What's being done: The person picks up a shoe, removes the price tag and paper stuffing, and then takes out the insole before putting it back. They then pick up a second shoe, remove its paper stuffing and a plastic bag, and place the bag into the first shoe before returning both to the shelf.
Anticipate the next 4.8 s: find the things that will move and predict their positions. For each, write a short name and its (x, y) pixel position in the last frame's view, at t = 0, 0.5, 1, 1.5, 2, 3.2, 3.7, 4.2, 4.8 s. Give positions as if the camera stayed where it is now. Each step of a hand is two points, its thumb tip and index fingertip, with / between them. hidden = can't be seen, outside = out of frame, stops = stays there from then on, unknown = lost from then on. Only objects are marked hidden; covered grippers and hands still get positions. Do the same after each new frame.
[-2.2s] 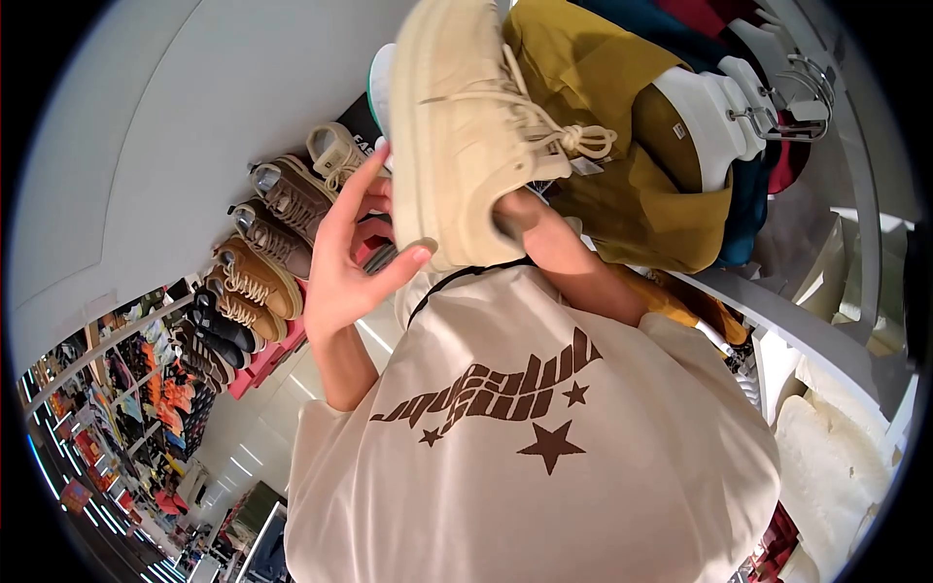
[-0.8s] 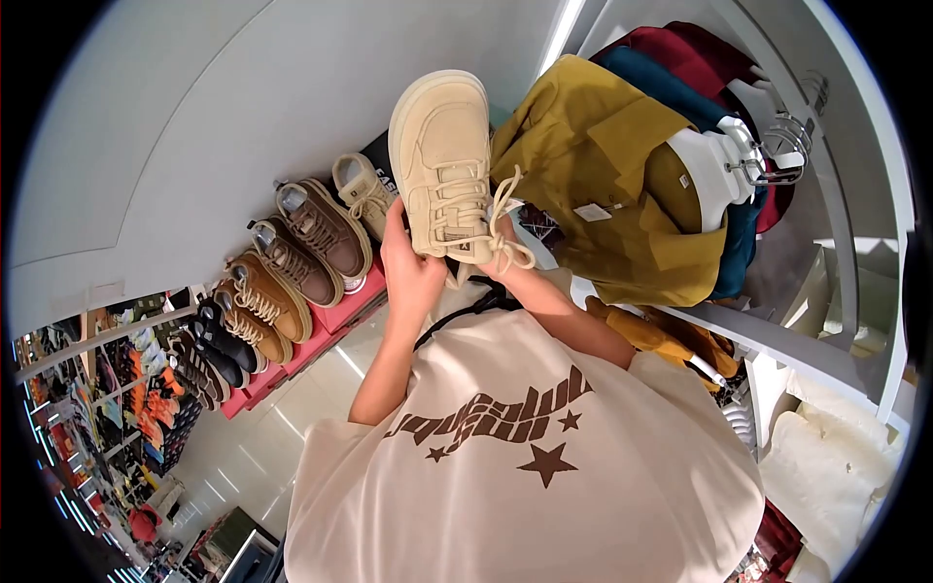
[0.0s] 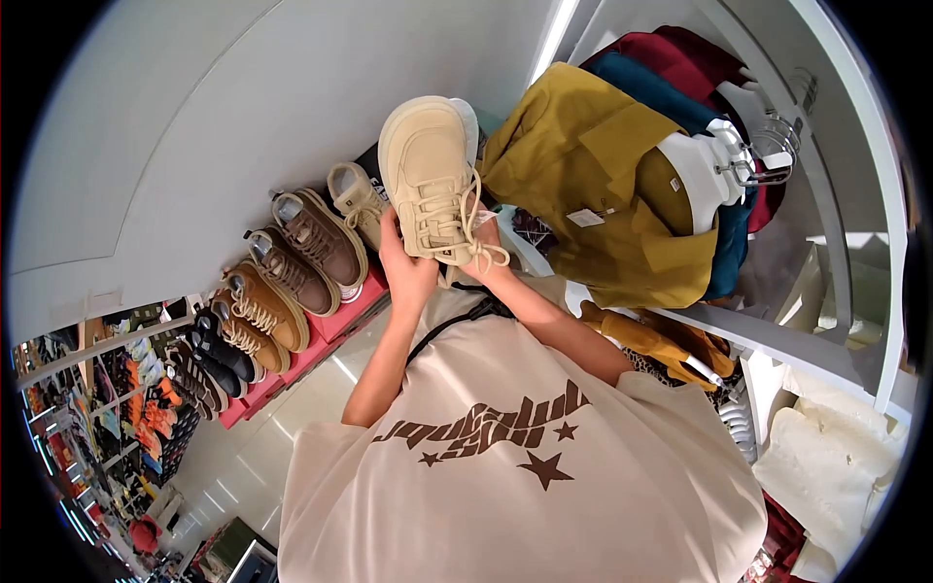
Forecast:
beige lace-up sneaker: (430, 185) (389, 206) (380, 195) (390, 196) (409, 201) (404, 214) (403, 221) (377, 228) (336, 239)
white and green insole: (468, 138) (501, 132) (471, 274) (445, 246) hidden (460, 254) (444, 258) (411, 264) hidden
left hand: (438, 228)/(409, 203) (405, 246)/(389, 231) (408, 228)/(378, 230) (419, 238)/(371, 227) (431, 260)/(385, 224) (416, 248)/(376, 228) (422, 250)/(383, 230) (380, 253)/(364, 235) (330, 263)/(316, 243)
right hand: (431, 230)/(441, 195) (465, 218)/(494, 180) (525, 321)/(493, 254) (460, 277)/(459, 247) (454, 252)/(452, 232) (479, 243)/(494, 229) (441, 248)/(451, 246) (432, 288)/(423, 270) (377, 286)/(372, 276)

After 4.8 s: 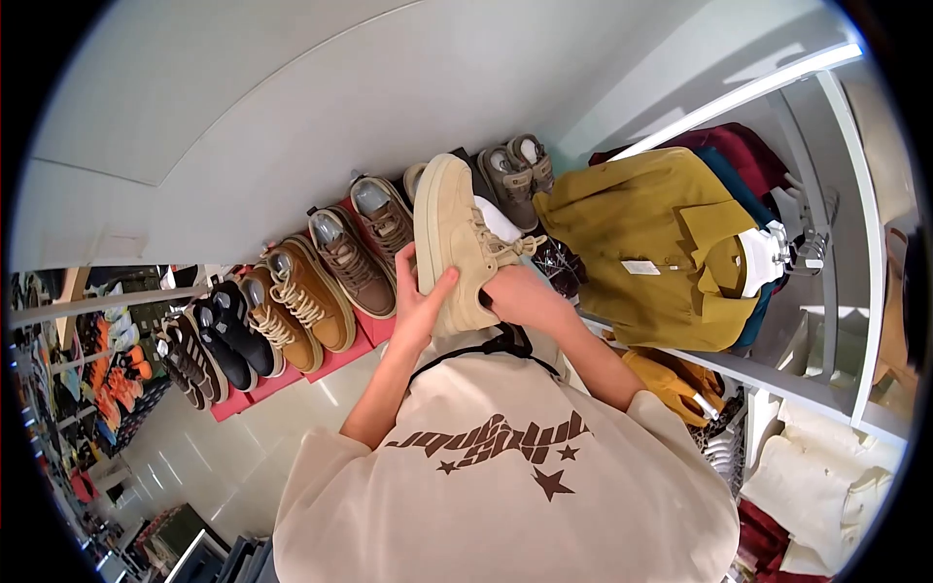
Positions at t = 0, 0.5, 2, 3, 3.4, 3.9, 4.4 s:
beige lace-up sneaker: (456, 243) (462, 232) (455, 213) (459, 208) (465, 214) (511, 230) (483, 207)
white shoe stuffing: (499, 222) hidden (514, 210) (506, 235) (505, 236) hidden hidden
left hand: (457, 268)/(426, 242) (453, 277)/(433, 229) (463, 216)/(449, 209) (482, 233)/(474, 214) (486, 233)/(478, 221) (516, 221)/(510, 210) (484, 222)/(474, 217)
right hand: (489, 300)/(483, 289) (472, 287)/(472, 271) (520, 232)/(531, 204) (496, 252)/(510, 211) (506, 240)/(523, 196) (537, 259)/(555, 202) (516, 255)/(515, 204)

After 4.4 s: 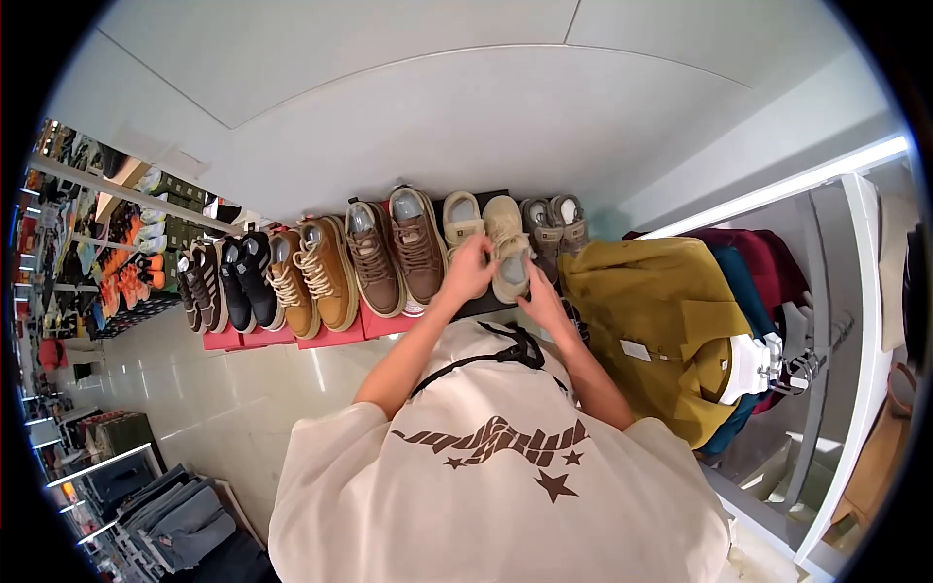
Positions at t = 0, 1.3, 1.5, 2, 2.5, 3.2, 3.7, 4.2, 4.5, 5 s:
brown lace-up sneaker: (373, 258) (369, 273) (407, 284) (441, 309) (458, 302) (376, 278) (367, 278) (359, 272) (359, 272) (372, 275)
clear plastic shoe insert: hidden (352, 250) (398, 274) (467, 297) (535, 291) (513, 316) (459, 313) (436, 305) (446, 307) (475, 309)
left hand: (497, 260)/(491, 252) (375, 287)/(355, 274) (402, 319)/(391, 297) (451, 337)/(454, 316) (450, 333)/(455, 311) (378, 305)/(360, 284) (390, 273)/(370, 251) (421, 307)/(429, 293) (425, 317)/(428, 290) (394, 296)/(365, 253)
right hand: (520, 301)/(533, 253) (501, 294)/(506, 256) (451, 302)/(436, 271) (482, 293)/(482, 284) (595, 265)/(589, 261) (560, 267)/(557, 259) (503, 283)/(512, 247) (462, 291)/(487, 252) (453, 309)/(465, 288) (490, 306)/(486, 295)

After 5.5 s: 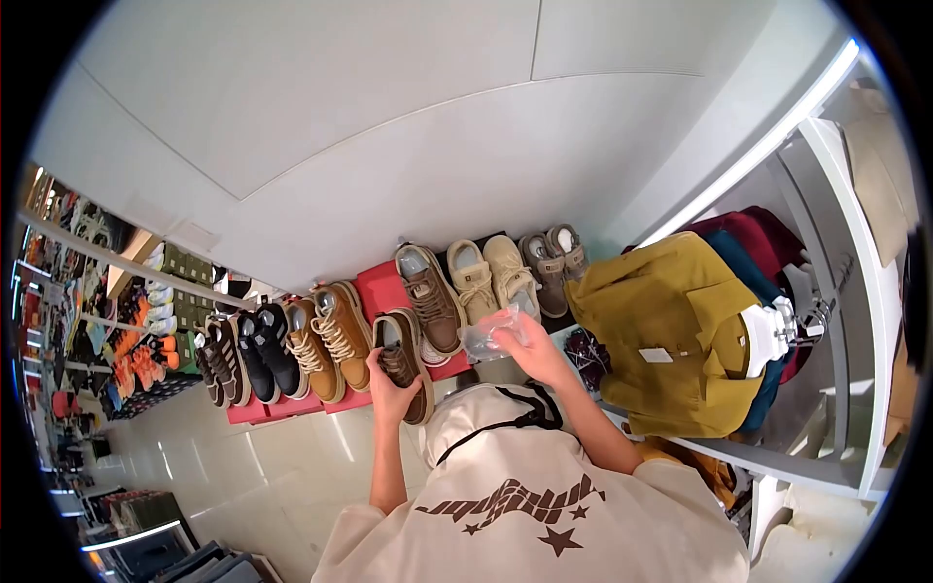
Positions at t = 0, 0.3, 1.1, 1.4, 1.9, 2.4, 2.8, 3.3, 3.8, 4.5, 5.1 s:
beige lace-up sneaker: (512, 278) (512, 278) (512, 278) (512, 278) (512, 278) (512, 278) (506, 289) (537, 290) (517, 279) (499, 289) (475, 292)
brown lace-up sneaker: (399, 363) (404, 365) (399, 371) (395, 376) (393, 360) (388, 358) (390, 348) (391, 347) (389, 352) (383, 351) (380, 359)
clear plastic shoe insert: (493, 337) (489, 342) (433, 327) (379, 342) (384, 334) (376, 330) stops
left hand: (424, 376)/(384, 347) (414, 345)/(392, 345) (415, 376)/(396, 374) (418, 377)/(402, 377) (415, 372)/(403, 372) (408, 362)/(388, 353) (407, 346)/(378, 328) (407, 344)/(381, 329) (406, 346)/(381, 330) (404, 347)/(374, 331) (405, 352)/(362, 336)
right hand: (499, 337)/(491, 324) (492, 341)/(490, 331) (444, 328)/(444, 297) (399, 333)/(373, 318) (387, 336)/(386, 331) (376, 328)/(382, 321) (501, 278)/(486, 256) (550, 268)/(551, 249) (519, 264)/(530, 248) (493, 272)/(500, 255) (379, 332)/(377, 319)

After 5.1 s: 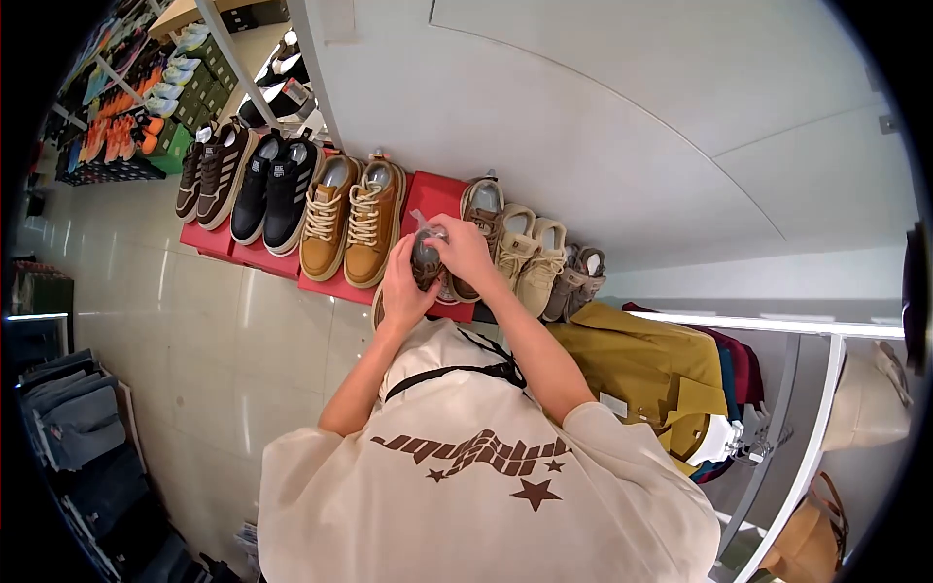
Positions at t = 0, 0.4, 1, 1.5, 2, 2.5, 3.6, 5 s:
brown lace-up sneaker: (420, 270) (420, 271) (419, 271) (419, 271) (417, 275) (415, 274) (416, 277) (446, 291)
clear plastic shoe insert: (427, 238) (423, 248) (421, 252) (424, 251) (427, 258) (425, 258) (424, 261) (493, 283)
left hand: (440, 276)/(414, 236) (441, 274)/(417, 234) (440, 276)/(412, 233) (443, 278)/(413, 234) (433, 292)/(410, 247) (430, 291)/(411, 247) (430, 294)/(410, 247) (478, 321)/(472, 282)
right hand: (430, 242)/(435, 228) (433, 237)/(439, 230) (437, 247)/(437, 241) (429, 256)/(434, 238) (447, 268)/(439, 248) (428, 255)/(435, 245) (429, 253)/(437, 249) (494, 308)/(500, 297)

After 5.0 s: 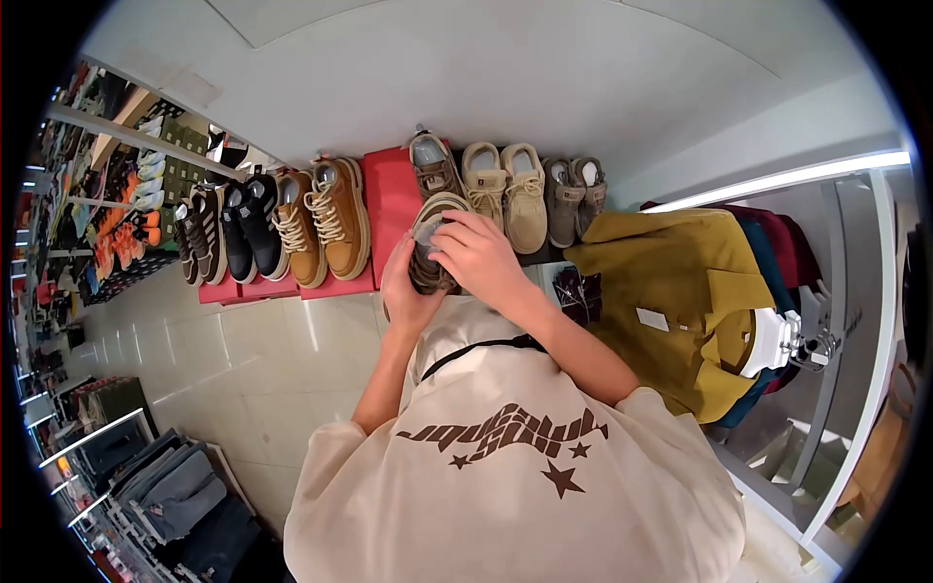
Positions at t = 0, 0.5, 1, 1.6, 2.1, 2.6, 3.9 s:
brown lace-up sneaker: (429, 255) (425, 259) (397, 267) (373, 245) (383, 204) (368, 197) (368, 197)
left hand: (447, 274)/(415, 240) (444, 275)/(413, 242) (407, 289)/(380, 258) (380, 240)/(354, 226) (406, 186)/(373, 171) (474, 290)/(467, 268) (570, 208)/(569, 194)
right hand: (440, 257)/(441, 244) (442, 253)/(441, 241) (400, 272)/(386, 251) (485, 270)/(475, 244) (579, 307)/(579, 306) (590, 330)/(590, 330) (541, 415)/(535, 428)

